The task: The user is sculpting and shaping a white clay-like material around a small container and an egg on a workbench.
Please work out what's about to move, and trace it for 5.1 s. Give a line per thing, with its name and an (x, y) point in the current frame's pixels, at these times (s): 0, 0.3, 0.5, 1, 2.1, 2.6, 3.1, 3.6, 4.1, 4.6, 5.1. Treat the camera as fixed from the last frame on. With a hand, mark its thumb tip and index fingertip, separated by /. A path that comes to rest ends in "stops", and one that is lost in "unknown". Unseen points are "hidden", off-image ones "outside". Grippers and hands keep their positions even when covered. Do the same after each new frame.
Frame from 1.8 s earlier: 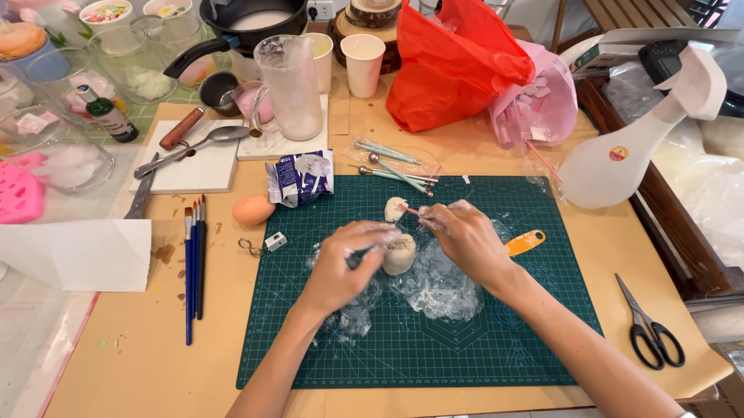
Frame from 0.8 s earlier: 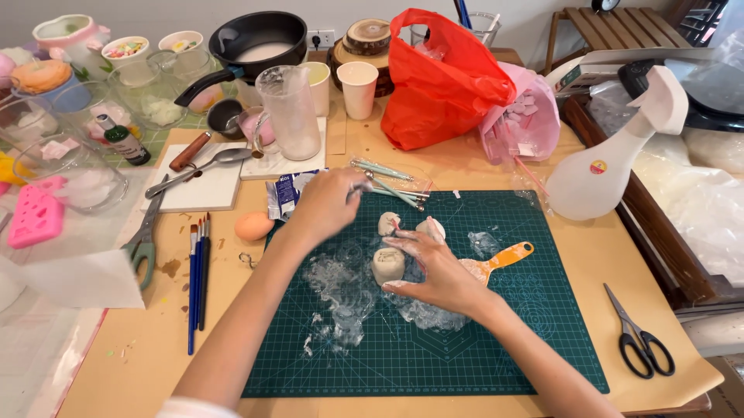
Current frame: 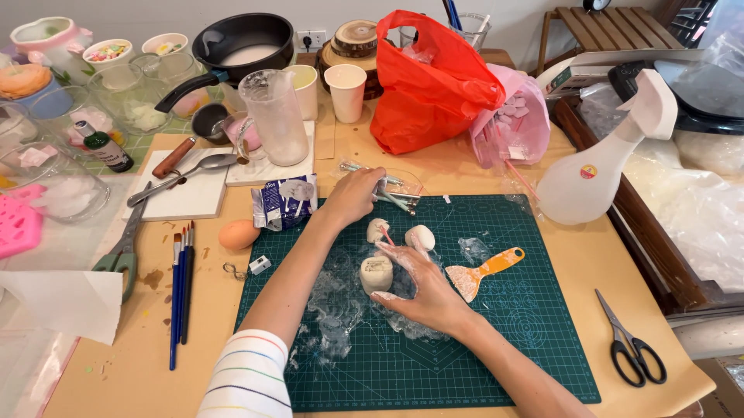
mint ball-tipped sculpting tool: (391, 195) (376, 182) (352, 190) (329, 178) (328, 223) (353, 248) (373, 251) (353, 252) (365, 255) (361, 244) (371, 257)
left hand: (369, 200)/(378, 188) (354, 192)/(370, 181) (344, 189)/(344, 181) (310, 189)/(309, 179) (320, 219)/(315, 213) (350, 235)/(346, 241) (377, 254)/(379, 239) (350, 251)/(359, 254) (363, 251)/(369, 250) (363, 244)/(357, 235) (369, 257)/(372, 246)
right hand: (375, 300)/(379, 247) (376, 297)/(378, 251) (377, 296)/(381, 259) (384, 297)/(379, 263) (386, 289)/(381, 276) (364, 297)/(371, 257) (369, 298)/(369, 260) (365, 297)/(370, 258) stops

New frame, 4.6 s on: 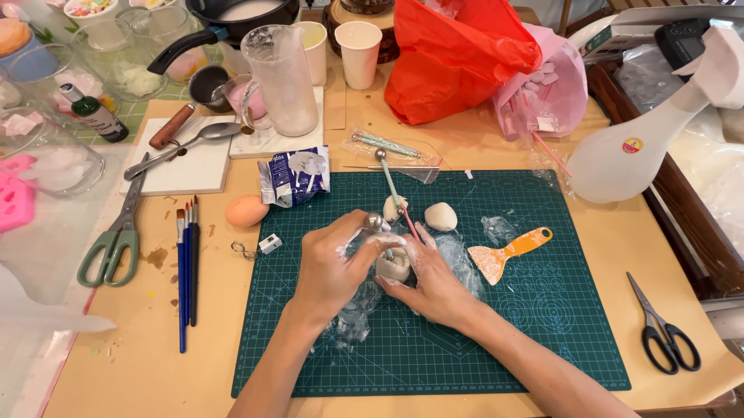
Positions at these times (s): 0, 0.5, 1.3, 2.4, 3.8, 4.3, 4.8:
mint ball-tipped sculpting tool: (381, 235) (390, 248) (403, 258) (419, 258) (399, 269) (384, 256) (387, 261)
left hand: (383, 234)/(376, 224) (390, 249)/(393, 237) (398, 259)/(396, 246) (412, 260)/(407, 244) (388, 263)/(399, 249) (383, 246)/(384, 238) (391, 252)/(379, 245)
right hand: (380, 285)/(384, 240) (384, 287)/(384, 241) (387, 292)/(384, 258) (388, 290)/(386, 258) (388, 292)/(387, 250) (382, 290)/(387, 246) (383, 292)/(385, 240)

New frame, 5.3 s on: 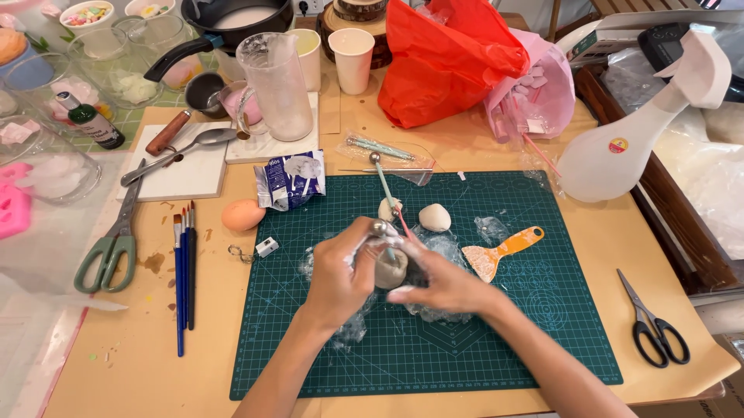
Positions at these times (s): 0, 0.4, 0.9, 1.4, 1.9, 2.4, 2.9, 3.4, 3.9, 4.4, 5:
white clay cylinder: (391, 268) (392, 269) (386, 268) (403, 270) (386, 278) (383, 277) (400, 219) (408, 220) (421, 220) (415, 235) (417, 240)
mint ball-tipped sculpting tool: (384, 239) (387, 242) (308, 206) (310, 228) (312, 250) stops
left hand: (381, 239)/(387, 236) (385, 240)/(390, 239) (331, 198)/(318, 202) (364, 239)/(366, 228) (370, 283)/(376, 257) (385, 308)/(371, 261) (389, 248)/(386, 209) (392, 242)/(399, 215) (423, 256)/(393, 197) (421, 268)/(423, 223) (411, 282)/(420, 234)
right hand: (389, 302)/(376, 246) (401, 277)/(388, 253) (371, 292)/(378, 248) (399, 285)/(395, 249) (393, 291)/(393, 260) (388, 304)/(377, 254) (399, 240)/(405, 182) (429, 223)/(399, 189) (454, 200)/(415, 196) (435, 206)/(404, 207) (437, 201)/(398, 212)

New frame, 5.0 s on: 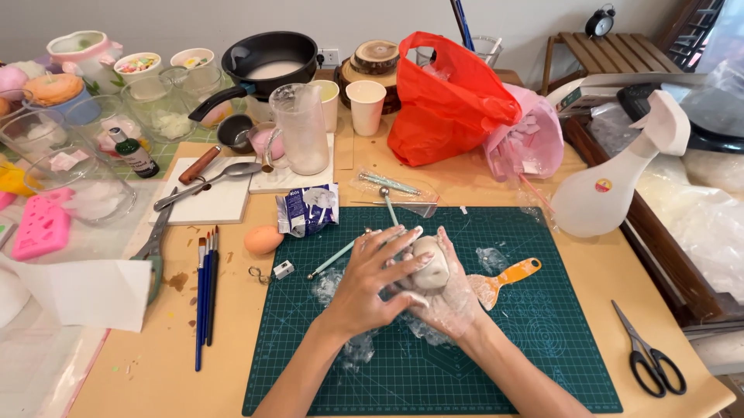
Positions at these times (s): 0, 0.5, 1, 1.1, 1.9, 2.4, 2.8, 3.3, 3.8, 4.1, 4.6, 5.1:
white clay cylinder: (428, 265) (423, 260) (416, 254) (419, 254) (425, 264) (393, 250) (394, 248) (392, 261) (400, 258) (398, 258) (384, 275) (385, 274)
left hand: (421, 304)/(430, 259) (418, 280)/(419, 256) (416, 271)/(410, 253) (411, 265)/(403, 241) (436, 318)/(406, 221) (401, 266)/(394, 229) (400, 270)/(393, 224) (401, 283)/(395, 231) (399, 272)/(399, 257) (407, 273)/(397, 261) (381, 292)/(376, 273) (388, 283)/(382, 271)
right hand: (445, 230)/(410, 239) (448, 230)/(410, 238) (441, 232)/(401, 234) (436, 234)/(405, 233) (453, 232)/(407, 245) (422, 248)/(397, 240) (419, 252)/(396, 242) (390, 293)/(388, 250) (391, 278)/(403, 244) (390, 275)/(405, 245) (386, 297)/(379, 252) (387, 293)/(382, 253)

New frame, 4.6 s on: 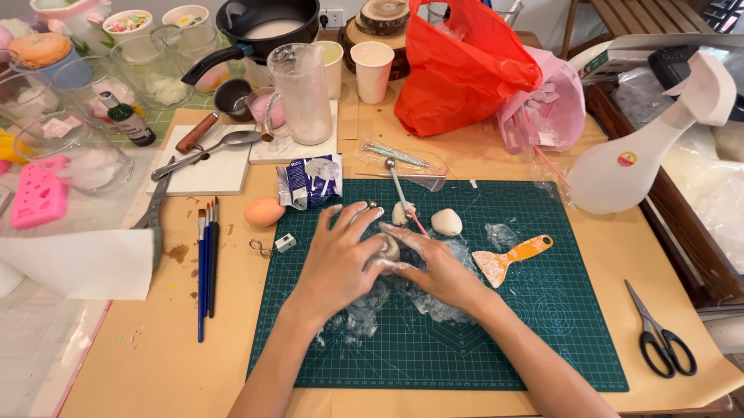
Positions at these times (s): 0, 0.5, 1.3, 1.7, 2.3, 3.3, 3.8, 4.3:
small white pencil sharpener: (285, 243) (285, 243) (285, 243) (285, 243) (285, 243) (285, 243) (281, 242) (367, 236)
left hand: (386, 267)/(380, 247) (393, 258)/(387, 245) (376, 266)/(372, 249) (375, 266)/(374, 238) (385, 265)/(370, 241) (395, 249)/(386, 239) (282, 250)/(278, 230) (362, 242)/(363, 225)
right hand: (390, 272)/(383, 226) (391, 269)/(387, 228) (399, 261)/(388, 245) (396, 261)/(391, 243) (398, 278)/(389, 232) (402, 267)/(390, 239) (418, 231)/(401, 225) (410, 243)/(399, 226)

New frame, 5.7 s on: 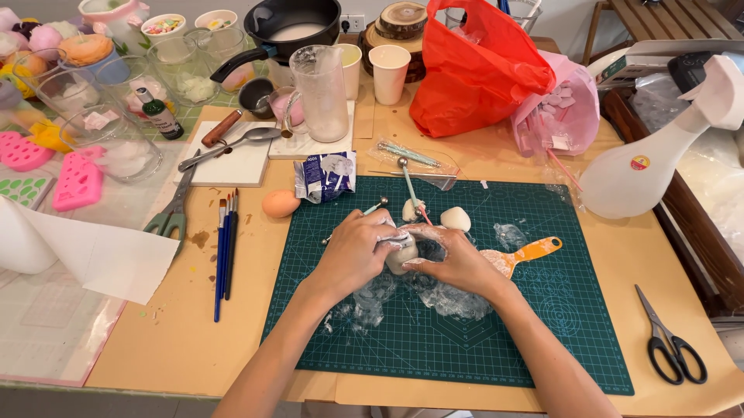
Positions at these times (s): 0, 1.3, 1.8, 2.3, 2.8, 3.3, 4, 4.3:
left hand: (394, 246)/(396, 241) (397, 251)/(402, 243) (381, 254)/(385, 246) (388, 264)/(387, 249) (391, 271)/(392, 247) (391, 270)/(394, 252) (397, 269)/(387, 244) (395, 264)/(390, 240)

